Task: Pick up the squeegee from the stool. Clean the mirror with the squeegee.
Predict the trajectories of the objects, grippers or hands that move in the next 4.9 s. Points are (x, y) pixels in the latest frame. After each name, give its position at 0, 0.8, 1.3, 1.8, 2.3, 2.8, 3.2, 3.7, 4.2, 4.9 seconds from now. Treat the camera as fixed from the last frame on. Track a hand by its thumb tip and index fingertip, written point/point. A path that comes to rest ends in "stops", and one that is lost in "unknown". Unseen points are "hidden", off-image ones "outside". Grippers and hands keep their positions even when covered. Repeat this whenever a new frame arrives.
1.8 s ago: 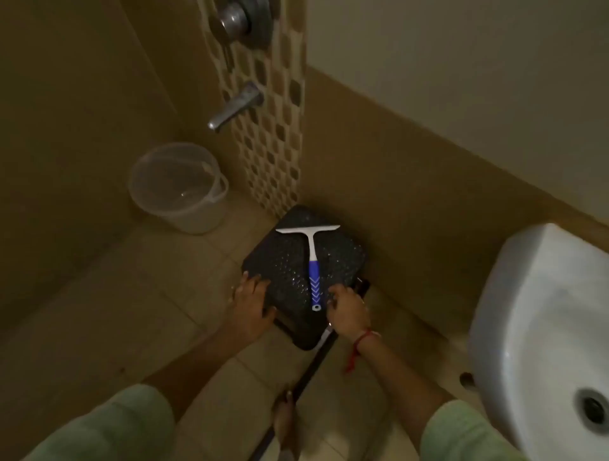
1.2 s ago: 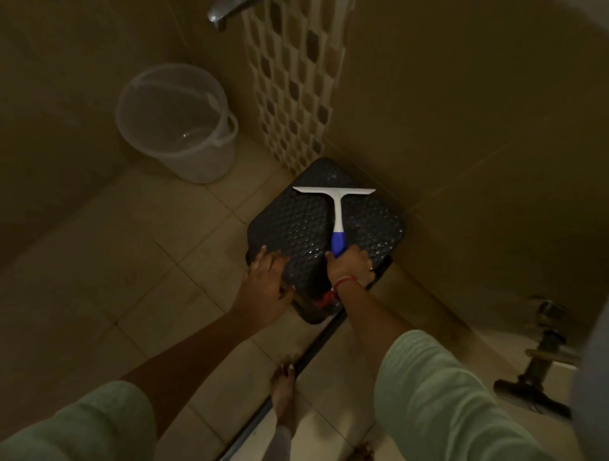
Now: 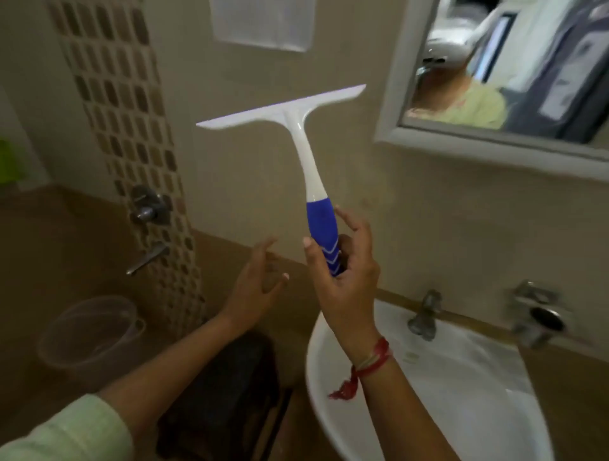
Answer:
white squeegee with blue handle: (313, 181) outside outside outside outside outside outside outside outside outside
left hand: (289, 274)/(281, 240) (413, 78)/(421, 36) outside outside outside outside outside outside outside outside
right hand: (306, 237)/(329, 213) outside outside outside outside outside outside outside outside outside

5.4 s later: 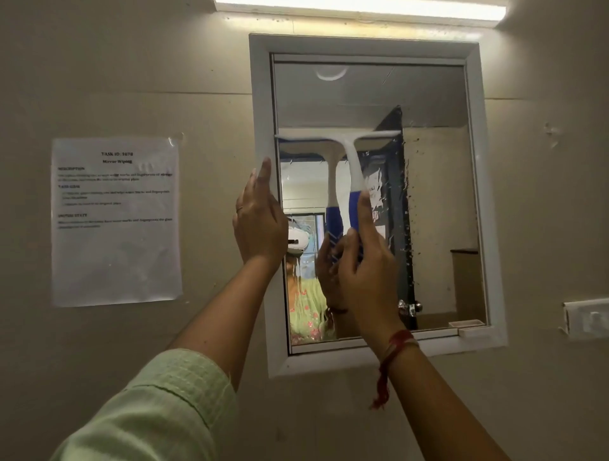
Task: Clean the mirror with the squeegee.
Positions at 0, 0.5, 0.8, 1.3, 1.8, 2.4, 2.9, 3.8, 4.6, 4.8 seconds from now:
white squeegee with blue handle: (357, 180) (359, 205) (359, 194) (359, 219) (360, 223) (364, 237) (364, 251) (367, 282) (366, 337) (368, 307)
left hand: (271, 193)/(264, 161) (269, 194)/(263, 163) (271, 197)/(263, 167) (270, 207)/(263, 178) (270, 210)/(263, 181) (270, 209)/(262, 180) (268, 208)/(261, 181) (262, 209)/(256, 180) stops
right hand: (346, 231)/(369, 191) (348, 259)/(370, 219) (351, 245)/(373, 205) (349, 274)/(369, 233) (350, 275)/(370, 235) (356, 291)/(372, 251) (357, 304)/(376, 265) (363, 341)/(378, 300) (354, 400)/(374, 362) (364, 371)/(382, 329)

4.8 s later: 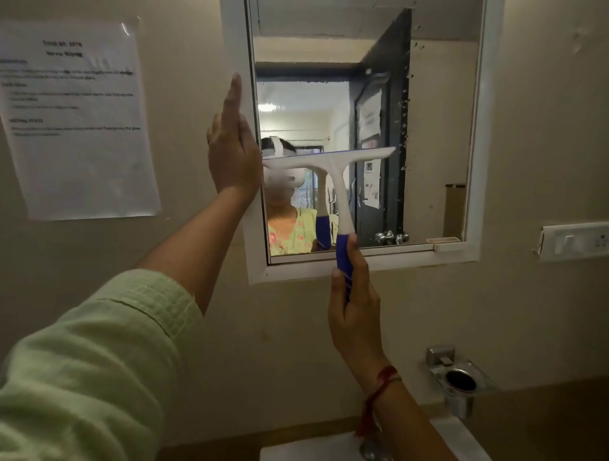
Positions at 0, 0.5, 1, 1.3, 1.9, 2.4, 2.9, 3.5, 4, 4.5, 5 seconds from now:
white squeegee with blue handle: (344, 216) (344, 217) (343, 222) (343, 257) (344, 248) (346, 240) (343, 275) (345, 300) (347, 308) (345, 294) (345, 275)
left hand: (236, 115)/(224, 80) (235, 115)/(224, 82) (236, 115)/(226, 81) (236, 116)/(229, 78) (239, 114)/(231, 75) (236, 116)/(229, 77) (236, 117)/(225, 82) (237, 115)/(225, 77) (234, 118)/(222, 86) (233, 118)/(222, 93) (236, 119)/(225, 82)
right hand: (335, 274)/(355, 236) (335, 276)/(356, 238) (334, 282)/(353, 244) (327, 320)/(348, 285) (331, 305)/(342, 266) (336, 303)/(356, 265) (326, 332)/(340, 296) (328, 355)/(350, 322) (332, 363)/(353, 326) (331, 349)/(352, 313) (329, 331)/(350, 296)

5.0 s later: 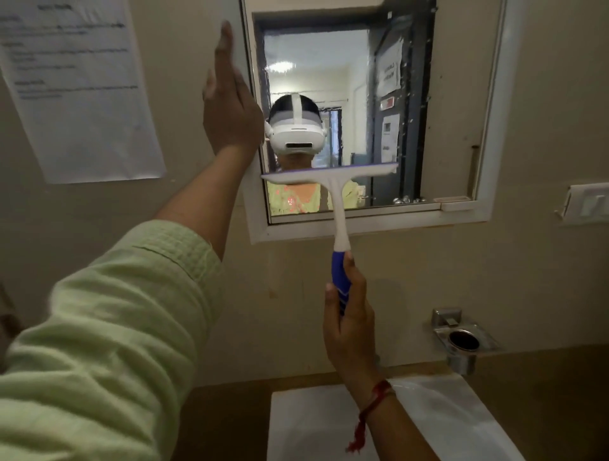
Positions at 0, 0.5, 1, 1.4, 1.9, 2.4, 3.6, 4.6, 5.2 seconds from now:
white squeegee with blue handle: (341, 233) (338, 234) (343, 248) (344, 257) (344, 256) (362, 249) outside outside outside
left hand: (228, 69)/(213, 26) (237, 103)/(227, 69) (236, 105)/(225, 76) (237, 105)/(226, 79) (234, 103)/(227, 79) (235, 104)/(226, 77) (242, 103)/(230, 63) stops
right hand: (325, 286)/(346, 253) (325, 286)/(342, 256) (340, 297)/(350, 266) (336, 306)/(342, 275) (335, 308)/(342, 279) (356, 302)/(364, 270) outside (404, 24)/outside (396, 62)/(415, 23)

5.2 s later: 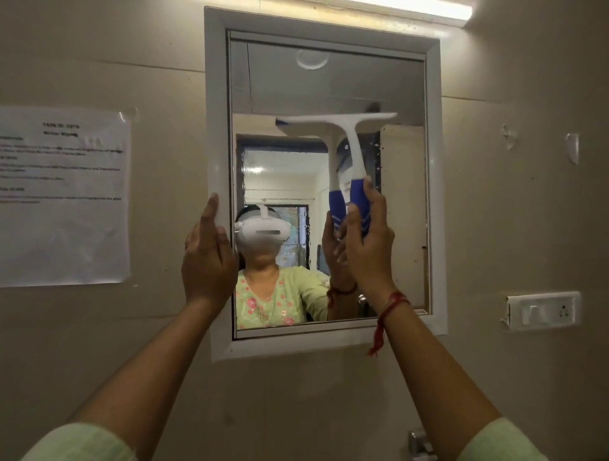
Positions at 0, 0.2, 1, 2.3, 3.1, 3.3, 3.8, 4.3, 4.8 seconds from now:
white squeegee with blue handle: (358, 165) (361, 160) (370, 204) (375, 284) (369, 299) (368, 319) (363, 319) (354, 335) (365, 350)
right hand: (352, 205)/(365, 180) (355, 198)/(368, 174) (364, 245)/(374, 218) (363, 330)/(380, 299) (358, 348)/(374, 318) (358, 373)/(371, 339) (354, 371)/(369, 337) (344, 390)/(360, 354) (355, 407)/(370, 371)

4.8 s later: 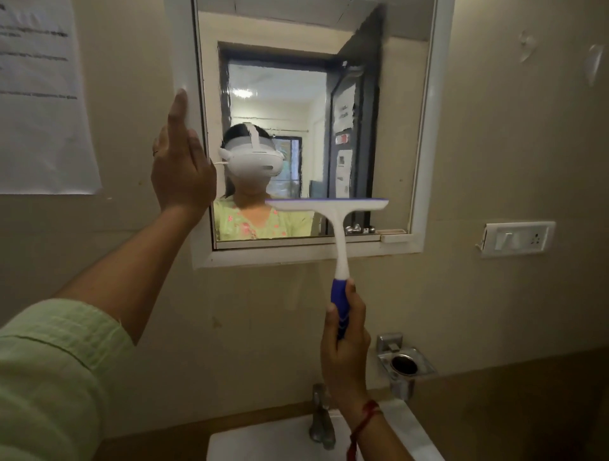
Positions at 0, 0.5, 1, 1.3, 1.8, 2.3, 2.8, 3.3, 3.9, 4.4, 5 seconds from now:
white squeegee with blue handle: (342, 260) (344, 272) (343, 282) (341, 298) (369, 255) (385, 19) outside outside (400, 21) (398, 65) (392, 145)
right hand: (328, 308)/(344, 279) (329, 319)/(346, 291) (330, 330)/(344, 302) (329, 345)/(345, 315) (360, 308)/(376, 279) (380, 83)/(398, 47) (399, 12)/outside (394, 43)/(416, 7) (388, 75)/(408, 41) (388, 116)/(406, 82) (378, 193)/(395, 160)

